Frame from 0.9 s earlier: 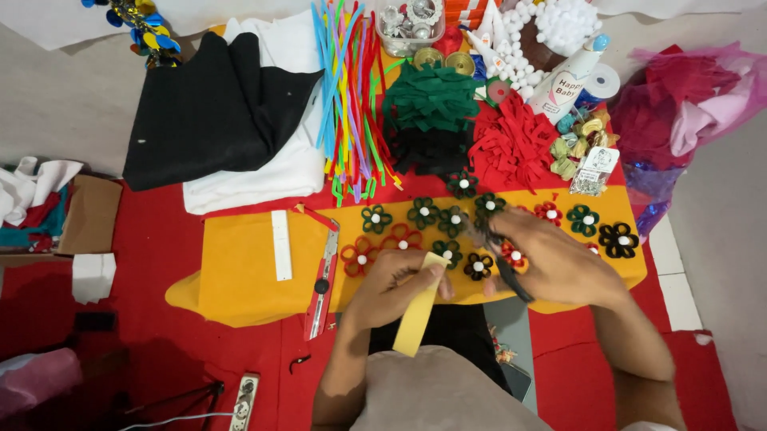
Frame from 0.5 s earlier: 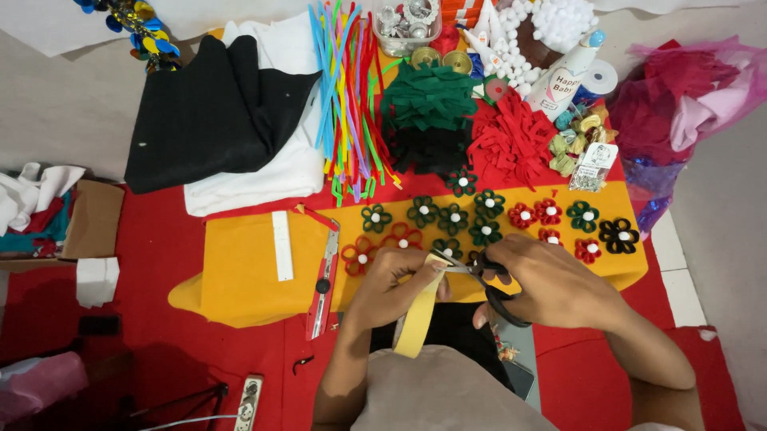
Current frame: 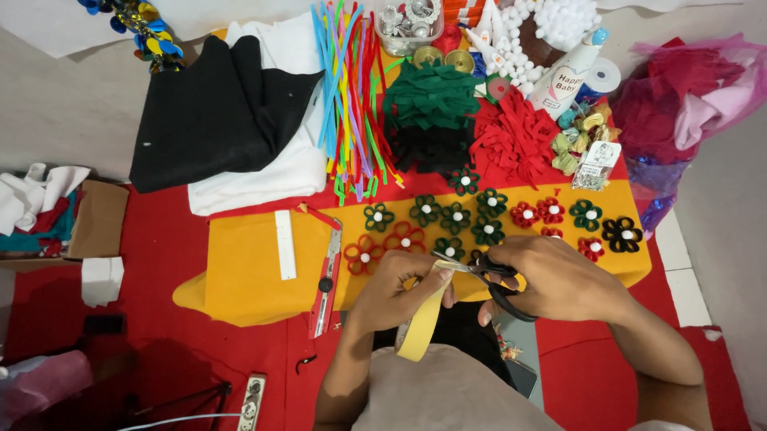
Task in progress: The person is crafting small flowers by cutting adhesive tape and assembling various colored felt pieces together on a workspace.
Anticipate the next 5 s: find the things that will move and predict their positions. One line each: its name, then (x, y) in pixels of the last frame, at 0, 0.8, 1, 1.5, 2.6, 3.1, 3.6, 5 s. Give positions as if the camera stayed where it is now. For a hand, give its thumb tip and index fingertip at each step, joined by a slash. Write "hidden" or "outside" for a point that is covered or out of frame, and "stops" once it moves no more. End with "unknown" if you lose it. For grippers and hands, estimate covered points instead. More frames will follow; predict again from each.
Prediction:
roll of yellow tape: (423, 314) (389, 309) (315, 271) (283, 233) (278, 256) stops
black-handled scissors: (482, 271) (496, 239) (497, 234) (479, 238) (506, 128) (446, 128) (434, 142) (434, 142)
small piece of yellow tape: hidden (466, 218) (476, 210) (450, 219) (348, 252) (328, 254) (329, 253) (384, 178)
left hand: (455, 266)/(456, 305) (409, 296)/(405, 291) (319, 263)/(313, 249) (306, 225)/(289, 207) (343, 273)/(344, 251) (330, 281)/(327, 256) (330, 278)/(325, 254) (420, 215)/(385, 174)
right hand: (487, 307)/(498, 287) (500, 260)/(516, 265) (501, 256)/(519, 266) (494, 255)/(501, 254) (517, 157)/(527, 126) (459, 139)/(460, 125) (512, 108)/(505, 104) (437, 211)/(439, 201)

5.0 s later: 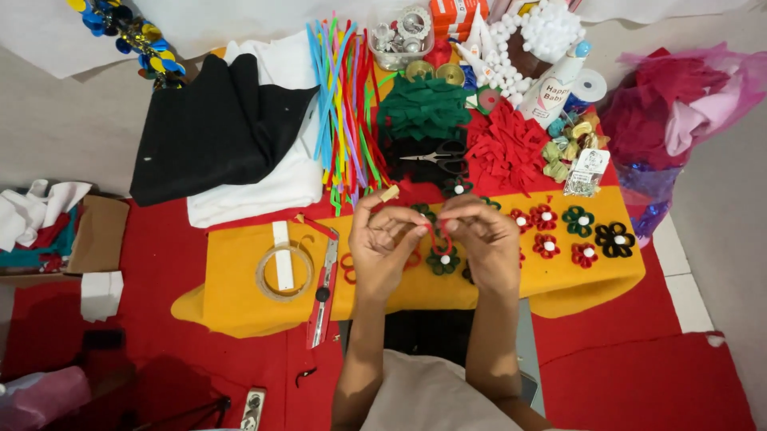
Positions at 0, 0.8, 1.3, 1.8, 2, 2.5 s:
small piece of yellow tape: (389, 193) (394, 216) (424, 226) (472, 189) (467, 195) (457, 205)
left hand: (425, 229)/(389, 188) (426, 239)/(397, 211) (438, 245)/(429, 225) (427, 235)/(390, 210) (436, 243)/(415, 219) (435, 257)/(433, 249)
right hand: (442, 224)/(443, 214) (430, 232)/(440, 225) (432, 221)/(434, 218) (432, 251)/(484, 194) (439, 240)/(479, 197) (436, 255)/(471, 206)

